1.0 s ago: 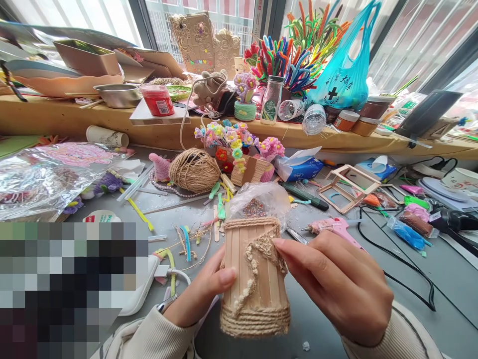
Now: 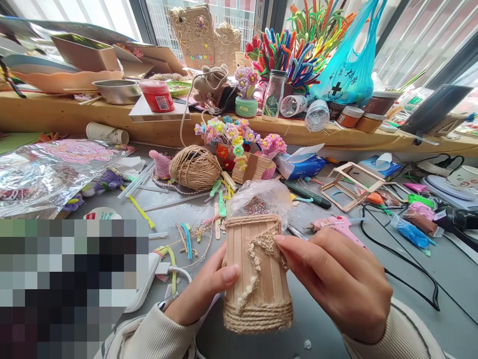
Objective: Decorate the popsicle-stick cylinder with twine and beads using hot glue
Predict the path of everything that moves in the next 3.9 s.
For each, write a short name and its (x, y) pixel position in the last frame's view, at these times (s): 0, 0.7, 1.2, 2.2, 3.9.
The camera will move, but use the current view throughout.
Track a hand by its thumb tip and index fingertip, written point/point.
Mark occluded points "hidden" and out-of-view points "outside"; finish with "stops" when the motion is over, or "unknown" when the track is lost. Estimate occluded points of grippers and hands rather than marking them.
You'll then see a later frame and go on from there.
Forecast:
twine-wrapped popsicle-stick cylinder: (257, 273) (257, 273) (253, 278) (253, 279) (203, 224)
left hand: (238, 265)/(257, 231) (239, 265)/(259, 232) (234, 271)/(261, 230) (230, 277)/(259, 230) (166, 219)/(188, 198)
right hand: (290, 252)/(280, 238) (289, 250)/(281, 240) (303, 267)/(276, 237) (297, 266)/(270, 237) (257, 213)/(261, 210)

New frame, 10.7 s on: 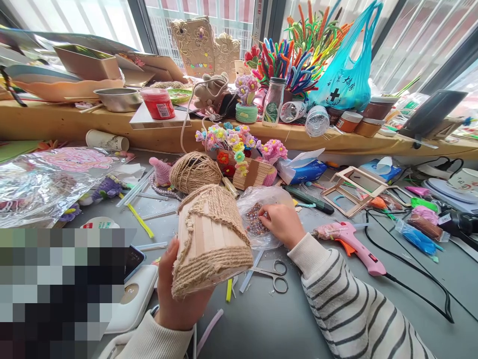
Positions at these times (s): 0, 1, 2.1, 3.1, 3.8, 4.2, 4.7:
twine-wrapped popsicle-stick cylinder: (211, 240) (212, 240) (212, 241) (243, 274) (246, 276) stops
left hand: (175, 238)/(192, 216) (176, 237)/(195, 217) (178, 236)/(193, 216) (222, 277)/(237, 235) (225, 280)/(241, 227) stops
right hand: (258, 220)/(261, 214) (257, 217)/(261, 216) (257, 219)/(261, 214) (287, 236)/(281, 234) (276, 249)/(267, 252) (275, 258)/(266, 254) (276, 256)/(265, 251)

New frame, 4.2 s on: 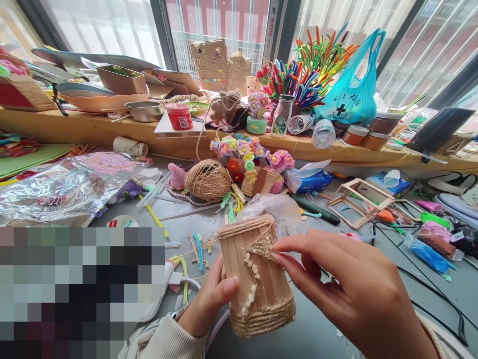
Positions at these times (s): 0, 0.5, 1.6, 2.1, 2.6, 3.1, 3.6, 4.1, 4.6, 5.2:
right hand: (285, 257)/(277, 254) (286, 255)/(276, 251) (286, 253)/(278, 248) (286, 252)/(277, 250) (284, 251)/(274, 243) (295, 251)/(286, 245) (295, 263)/(281, 256) (299, 264)/(280, 258) (296, 262)/(280, 256) (300, 257)/(285, 253)

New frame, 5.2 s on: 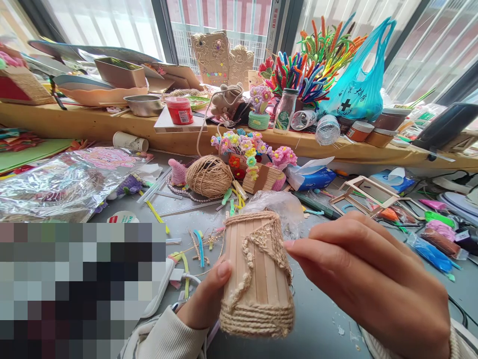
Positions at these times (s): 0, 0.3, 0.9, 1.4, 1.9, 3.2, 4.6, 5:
twine-wrapped popsicle-stick cylinder: (257, 274) (259, 271) (260, 269) (260, 270) (261, 275) (235, 231) (238, 235) (248, 248)
left hand: (230, 262)/(259, 266) (238, 263)/(268, 247) (238, 260)/(261, 237) (239, 260)/(266, 243) (238, 262)/(267, 247) (212, 227)/(227, 217) (214, 231)/(233, 223) (234, 244)/(249, 232)
right hand: (304, 256)/(289, 251) (307, 242)/(296, 243) (306, 244)/(294, 240) (303, 244)/(290, 242) (299, 251)/(284, 246) (298, 308)/(292, 313) (343, 251)/(358, 251) (356, 242)/(365, 241)

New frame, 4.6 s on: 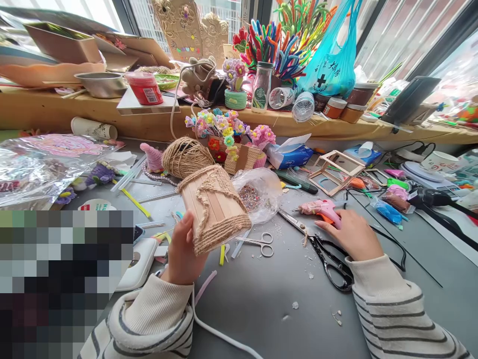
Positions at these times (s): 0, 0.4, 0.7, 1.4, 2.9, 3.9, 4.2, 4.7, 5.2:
twine-wrapped popsicle-stick cylinder: (214, 208) (224, 218) (226, 226) (233, 237) (236, 235) (235, 232) stops
pink hot glue gun: (324, 210) (330, 201) (331, 171) (320, 171) (315, 171) (318, 170) (318, 169) (320, 169) (322, 170)
left hand: (189, 205)/(209, 199) (209, 215)/(225, 206) (207, 226)/(227, 205) (203, 243)/(229, 204) (208, 239)/(230, 208) (212, 236)/(230, 210) (210, 236)/(229, 205) (215, 235)/(231, 212) (214, 235)/(230, 204)
right hand: (316, 218)/(329, 217) (325, 207)/(334, 207) (319, 186)/(331, 183) (306, 187)/(327, 182) (308, 188)/(321, 193) (312, 188)/(321, 184) (310, 189)/(321, 183) (311, 188)/(322, 181) (312, 189)/(325, 183)

